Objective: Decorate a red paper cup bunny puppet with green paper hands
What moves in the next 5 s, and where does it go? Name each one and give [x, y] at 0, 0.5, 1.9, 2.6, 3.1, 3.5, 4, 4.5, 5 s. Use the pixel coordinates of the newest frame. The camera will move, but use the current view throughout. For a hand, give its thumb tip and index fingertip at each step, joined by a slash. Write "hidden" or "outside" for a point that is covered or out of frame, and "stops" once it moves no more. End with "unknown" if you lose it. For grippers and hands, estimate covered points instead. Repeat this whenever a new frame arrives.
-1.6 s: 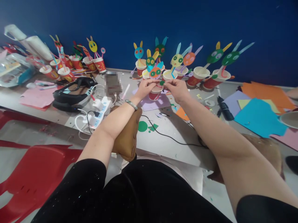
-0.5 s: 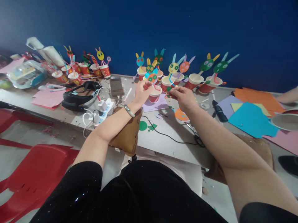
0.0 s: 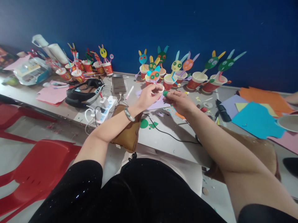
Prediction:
red paper cup bunny puppet with orange face: [156, 87] [156, 87] [155, 89] [154, 90] [157, 90] [162, 91] [162, 98] stops
small green paper hand: [165, 93] [162, 96] [157, 88] [156, 92] [162, 88] [168, 90] [157, 97] stops
left hand: [161, 93]/[162, 91] [160, 96]/[160, 98] [149, 97]/[146, 94] [150, 94]/[149, 95] [152, 93]/[151, 94] [155, 93]/[152, 95] [157, 97]/[155, 99] [154, 97]/[154, 98] [153, 98]/[154, 97]
right hand: [161, 93]/[167, 96] [157, 94]/[168, 98] [157, 89]/[160, 90] [155, 92]/[160, 93] [161, 90]/[164, 91] [168, 91]/[171, 93] [159, 97]/[159, 98] stops

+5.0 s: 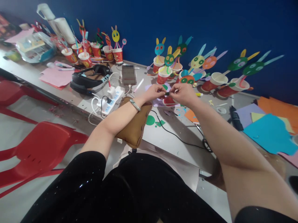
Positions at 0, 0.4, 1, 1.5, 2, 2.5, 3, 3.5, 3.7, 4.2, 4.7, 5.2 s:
small green paper hand: [168, 94] [168, 94] [168, 94] [168, 94] [168, 93] hidden hidden hidden hidden hidden [170, 109] [184, 106]
left hand: [164, 94]/[165, 94] [163, 94]/[166, 94] [168, 95]/[165, 95] [166, 95]/[165, 95] [165, 94]/[164, 95] [163, 94]/[163, 95] [162, 92]/[160, 93] [162, 93]/[161, 94] [163, 93]/[161, 94] [162, 92]/[161, 93] [162, 92]/[161, 92] [160, 90]/[161, 91]
right hand: [169, 95]/[170, 95] [169, 94]/[171, 95] [170, 94]/[170, 95] [170, 93]/[168, 94] [168, 93]/[167, 93] [186, 95]/[190, 98] [169, 109]/[167, 110] [159, 102]/[161, 102] [159, 103]/[160, 103] [159, 103]/[159, 101] [170, 109]/[167, 111] [176, 107]/[179, 111]

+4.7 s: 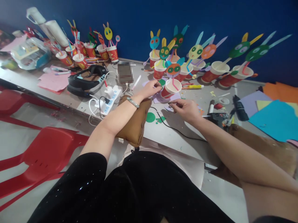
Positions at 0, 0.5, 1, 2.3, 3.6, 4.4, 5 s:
small green paper hand: [170, 104] [184, 100] [194, 99] [176, 83] [186, 107] [199, 116] [197, 118]
black hot glue gun: [219, 118] [219, 118] [219, 118] [219, 118] [259, 126] [245, 112] [233, 94]
left hand: [160, 88]/[159, 88] [159, 85]/[159, 86] [175, 114]/[183, 106] [175, 82]/[174, 81] [186, 109]/[183, 106] [205, 117]/[194, 115] [197, 118]/[192, 116]
right hand: [170, 104]/[168, 106] [176, 102]/[180, 105] [190, 99]/[195, 103] [187, 122]/[181, 122] [229, 129]/[228, 128] [220, 110]/[220, 117] [203, 102]/[214, 98]

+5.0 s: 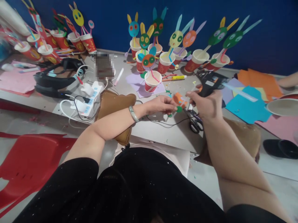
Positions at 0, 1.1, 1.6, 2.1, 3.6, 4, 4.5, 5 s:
small green paper hand: [179, 110] [171, 98] [172, 97] [171, 96] [180, 94] [176, 85] [164, 82] [165, 80]
black hot glue gun: [210, 83] [197, 101] [189, 106] [191, 107] [182, 111] stops
left hand: [179, 109]/[174, 109] [175, 98]/[167, 99] [170, 97]/[168, 99] [171, 96]/[167, 98] [172, 106]/[167, 109] [156, 68]/[147, 68] [152, 72]/[149, 71] [159, 72]/[151, 75]
right hand: [185, 93]/[194, 88] [181, 106]/[187, 109] [176, 111]/[184, 123] [180, 111]/[186, 116] [176, 94]/[182, 97] [172, 84]/[180, 88] [161, 83]/[168, 83] [160, 81]/[169, 81]

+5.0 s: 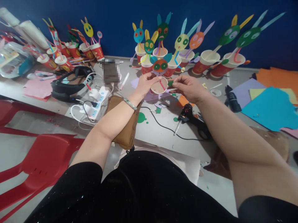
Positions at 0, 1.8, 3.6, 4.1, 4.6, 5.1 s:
red paper cup bunny puppet with orange face: [159, 82] hidden [153, 85] stops
small green paper hand: [170, 84] [169, 82] [167, 82] [161, 84] stops
right hand: [165, 85]/[175, 84] [164, 81]/[172, 84] [164, 80]/[171, 83] [160, 86]/[165, 85] [158, 85]/[166, 84] [159, 87]/[165, 82]

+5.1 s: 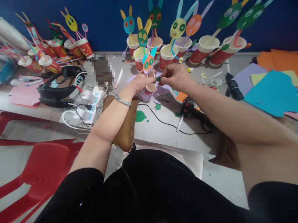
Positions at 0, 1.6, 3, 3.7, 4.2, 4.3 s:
left hand: [155, 80]/[155, 75] [155, 80]/[155, 75] [155, 81]/[156, 76] [156, 79]/[155, 74] [160, 79]/[155, 74] [161, 78]/[155, 75]
right hand: [156, 82]/[162, 76] [153, 83]/[158, 82] [152, 81]/[159, 81] [160, 82]/[161, 75] [190, 88]/[186, 84] [185, 98]/[181, 95]

